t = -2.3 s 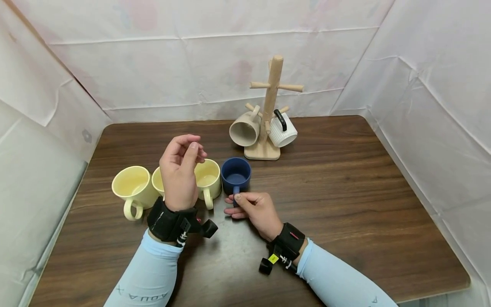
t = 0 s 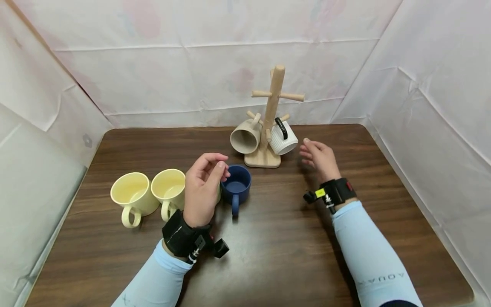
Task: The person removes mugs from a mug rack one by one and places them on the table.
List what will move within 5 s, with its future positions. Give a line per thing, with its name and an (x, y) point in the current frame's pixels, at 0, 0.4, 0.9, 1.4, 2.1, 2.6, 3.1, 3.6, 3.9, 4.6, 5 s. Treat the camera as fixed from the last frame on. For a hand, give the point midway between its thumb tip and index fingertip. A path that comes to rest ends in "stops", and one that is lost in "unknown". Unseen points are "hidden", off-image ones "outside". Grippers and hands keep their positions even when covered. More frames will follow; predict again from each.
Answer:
white mug with black handle: (283, 137) (283, 137) (285, 136) (286, 137) (287, 134) (289, 129) (296, 126) (304, 126) (306, 129) (309, 137) (302, 149)
left hand: (218, 160) (217, 160) (216, 160) (217, 160) (217, 161) (217, 160) (219, 161) (224, 163) (230, 166) (243, 173) (252, 177)
right hand: (298, 140) (285, 133) (279, 135) (278, 136) (281, 132) (284, 127) (293, 125) (301, 126) (301, 128) (303, 137) (294, 149)

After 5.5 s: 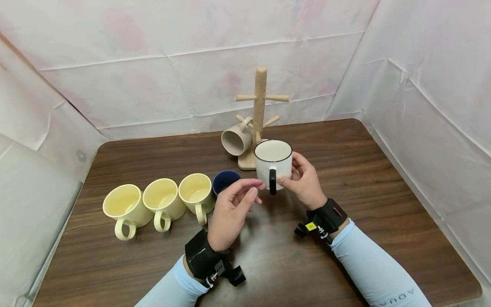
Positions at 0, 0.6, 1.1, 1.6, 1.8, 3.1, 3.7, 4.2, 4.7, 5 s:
white mug with black handle: (273, 165) (264, 171) (263, 173) (264, 174) (264, 175) (262, 182) (261, 182) (262, 186) stops
left hand: (253, 186) (261, 197) (264, 202) (264, 205) (264, 205) (261, 207) stops
right hand: (273, 166) (263, 175) (262, 177) (264, 177) (266, 175) (289, 157) (290, 157) (290, 157) (289, 158) (286, 154)

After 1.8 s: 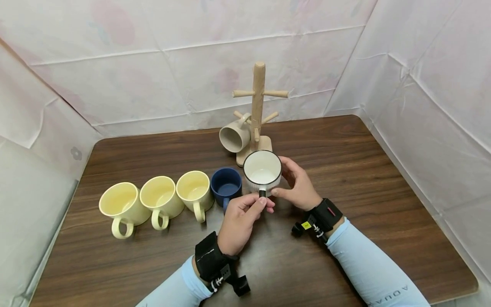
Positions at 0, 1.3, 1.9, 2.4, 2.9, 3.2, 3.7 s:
white mug with black handle: (262, 172) (260, 180) (260, 180) (261, 183) stops
left hand: (263, 203) (260, 204) (260, 204) (261, 208) (261, 207) (258, 207) (254, 211)
right hand: (264, 172) (288, 154) (289, 154) (289, 155) (288, 156) (285, 152) (269, 75)

